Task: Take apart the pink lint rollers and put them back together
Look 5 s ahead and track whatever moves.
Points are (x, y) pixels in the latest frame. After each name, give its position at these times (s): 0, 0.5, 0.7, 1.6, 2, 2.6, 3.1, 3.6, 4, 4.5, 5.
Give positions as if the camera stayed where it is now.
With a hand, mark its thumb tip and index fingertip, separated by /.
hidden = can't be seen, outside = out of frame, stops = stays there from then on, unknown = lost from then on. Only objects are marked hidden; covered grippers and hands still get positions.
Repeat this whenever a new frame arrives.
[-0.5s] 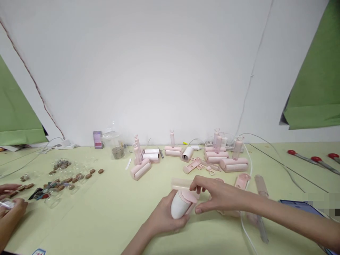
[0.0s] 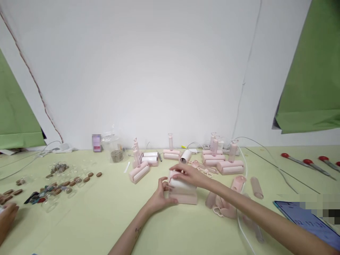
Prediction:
white lint roll: (182, 188) (184, 200) (183, 201) (184, 201) (184, 202) (185, 202) (184, 201) (184, 203) (184, 204) (185, 205) (188, 208)
pink roller frame: (182, 180) (183, 193) (183, 193) (183, 193) (183, 194) (184, 194) (184, 194) (184, 197) (183, 197) (184, 197) (184, 201)
translucent roller cover: (184, 198) (184, 205) (184, 206) (185, 206) (185, 206) (185, 206) (185, 206) (185, 208) (185, 208) (186, 210) (189, 211)
translucent pink handle tube: (211, 199) (211, 199) (211, 199) (211, 199) (207, 198) (183, 185) (184, 183) (183, 184) (182, 185) stops
left hand: (178, 199)/(169, 179) (177, 205)/(176, 185) (178, 207)/(178, 189) (178, 207)/(178, 189) (178, 208)/(178, 190) (178, 207)/(176, 190) (178, 207)/(176, 191) (177, 208)/(175, 193) (177, 210)/(176, 193) (177, 212)/(175, 193) (188, 221)/(174, 207)
right hand: (174, 174)/(170, 170) (186, 164)/(187, 167) (192, 166)/(195, 166) (203, 161)/(198, 170) (215, 202)/(209, 202) (184, 179)/(184, 175) (182, 178)/(186, 174) (183, 181)/(186, 176) (182, 185)/(179, 177) (179, 182)/(184, 174) (178, 181)/(186, 178)

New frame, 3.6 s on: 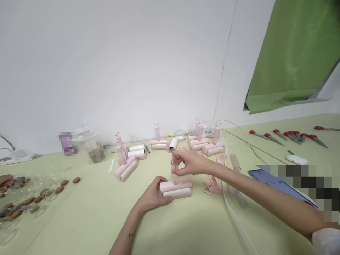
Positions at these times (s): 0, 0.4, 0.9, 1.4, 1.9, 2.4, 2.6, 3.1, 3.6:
white lint roll: (177, 192) (177, 192) (178, 194) (181, 196) (182, 199) (178, 204) (176, 211) stops
pink roller frame: (176, 186) (175, 186) (176, 186) (176, 190) (177, 193) (175, 196) (174, 201) (180, 201) (179, 201)
translucent roller cover: (178, 196) (179, 197) (179, 198) (183, 198) (182, 203) (181, 208) (178, 216) stops
translucent pink handle tube: (175, 174) (174, 176) (175, 176) (175, 177) (180, 176) (174, 183) (171, 188) stops
pink heart-loop cap: hidden hidden hidden hidden hidden hidden (185, 161) (172, 168) (173, 172)
left hand: (170, 199)/(167, 184) (171, 201)/(168, 183) (171, 202)/(167, 184) (182, 208)/(167, 198) (184, 206)/(169, 189) (169, 215)/(160, 193) (170, 221)/(153, 182) (180, 177)/(177, 182) (182, 184)/(178, 179)
right hand: (174, 172)/(178, 166) (174, 176)/(170, 168) (172, 174)/(175, 164) (170, 173)/(178, 168) (177, 172)/(184, 172) (172, 184)/(181, 177) (189, 160)/(178, 155) (171, 169)/(168, 169) (171, 178)/(168, 172)

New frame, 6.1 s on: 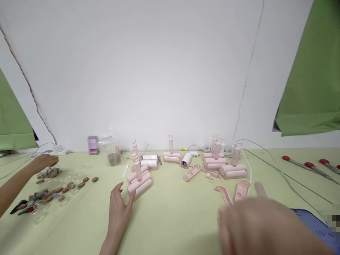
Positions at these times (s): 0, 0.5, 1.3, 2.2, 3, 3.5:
white lint roll: (186, 159) (186, 160) (191, 193) (200, 188) (193, 213) (178, 193)
translucent roller cover: (184, 164) (184, 166) (191, 210) (183, 207) stops
left hand: (133, 191)/(123, 183) (133, 195)/(133, 189) (196, 182)/(185, 175) (178, 196)/(171, 180) (174, 193)/(181, 186) (169, 196)/(167, 183)
right hand: (209, 208)/(196, 204) (178, 155)/(180, 149) (196, 178)/(183, 183) (193, 176)/(190, 180) (180, 200)/(180, 214) (185, 179)/(180, 181)

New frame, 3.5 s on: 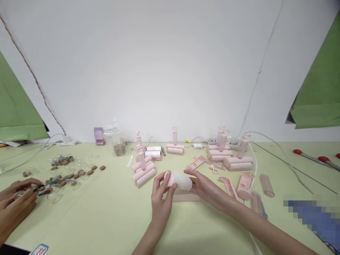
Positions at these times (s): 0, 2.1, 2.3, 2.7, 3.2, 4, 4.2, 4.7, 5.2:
white lint roll: (181, 182) hidden (177, 188) (177, 193) (189, 216) (193, 224) (194, 217) (194, 202) (184, 193)
pink roller frame: (197, 164) (186, 189) (185, 190) (189, 195) (196, 221) (201, 216) (202, 207) (202, 189) (182, 185)
right hand: (188, 169)/(183, 170) (181, 168)/(180, 176) (182, 168)/(182, 176) (185, 172)/(179, 168) (200, 221)/(199, 213) (208, 229)/(210, 219) (204, 216)/(208, 212) (205, 204)/(201, 193) (176, 190)/(177, 184)

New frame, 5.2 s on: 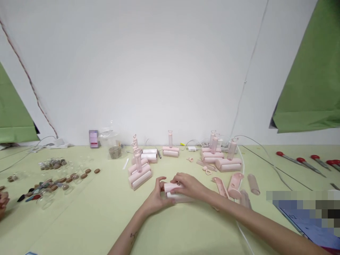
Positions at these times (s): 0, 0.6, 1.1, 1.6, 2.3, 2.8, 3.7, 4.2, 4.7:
white lint roll: (179, 193) (190, 205) (189, 203) (189, 204) (188, 205) (187, 208) (184, 211) stops
pink roller frame: (177, 187) (189, 196) (188, 195) (188, 196) (183, 198) (183, 202) (186, 202) (186, 204) (186, 205)
translucent roller cover: (181, 199) (191, 210) (190, 208) (190, 208) (190, 208) (188, 212) (184, 216) stops
translucent pink handle tube: hidden (232, 190) (232, 190) (191, 180) (186, 180) (187, 184) (181, 186) (183, 191) (182, 194)
pink heart-loop cap: (200, 164) (201, 163) (204, 168) hidden hidden hidden (183, 166) (182, 177) (182, 176)
left hand: (174, 201)/(167, 179) (181, 210)/(177, 189) (181, 208)/(177, 190) (182, 208)/(178, 190) (184, 213)/(175, 196) (184, 219)/(179, 195) (193, 183)/(185, 192) (189, 192)/(186, 194) (180, 175)/(187, 190)
right hand: (171, 191)/(172, 186) (202, 164)/(205, 164) (206, 167)/(208, 165) (189, 184)/(190, 184) (182, 187)/(190, 184) (183, 193)/(186, 188) (182, 167)/(177, 169) (180, 178)/(178, 182) (172, 178)/(165, 186)

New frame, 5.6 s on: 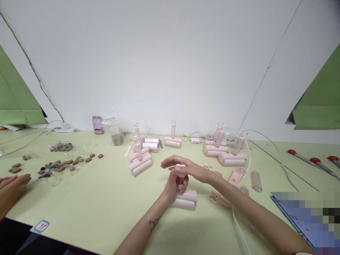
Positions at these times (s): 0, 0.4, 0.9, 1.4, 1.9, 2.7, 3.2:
white lint roll: (183, 203) (183, 207) (183, 205) (171, 198) (146, 174) stops
pink roller frame: (185, 196) (186, 200) (185, 198) (169, 190) (143, 169) (144, 170) (147, 169)
translucent roller cover: (183, 208) (182, 211) (182, 208) (172, 202) (147, 178) stops
translucent pink handle tube: (181, 183) (180, 186) (181, 189) (168, 181) (142, 159) (147, 158) (146, 159)
pink heart-loop cap: (181, 170) (180, 170) (181, 173) (168, 168) (140, 148) (146, 147) (145, 147)
white lint roll in cover: (151, 147) (151, 147) (151, 147) (151, 147) (151, 147) (153, 148) (172, 160)
left hand: (172, 166)/(183, 183) (166, 167)/(180, 188) (181, 172)/(182, 188) (159, 201)/(162, 188) (141, 180)/(132, 167) (133, 181)/(136, 179) (142, 179)/(141, 168)
right hand: (173, 170)/(162, 167) (170, 170)/(161, 179) (172, 170)/(166, 179) unknown

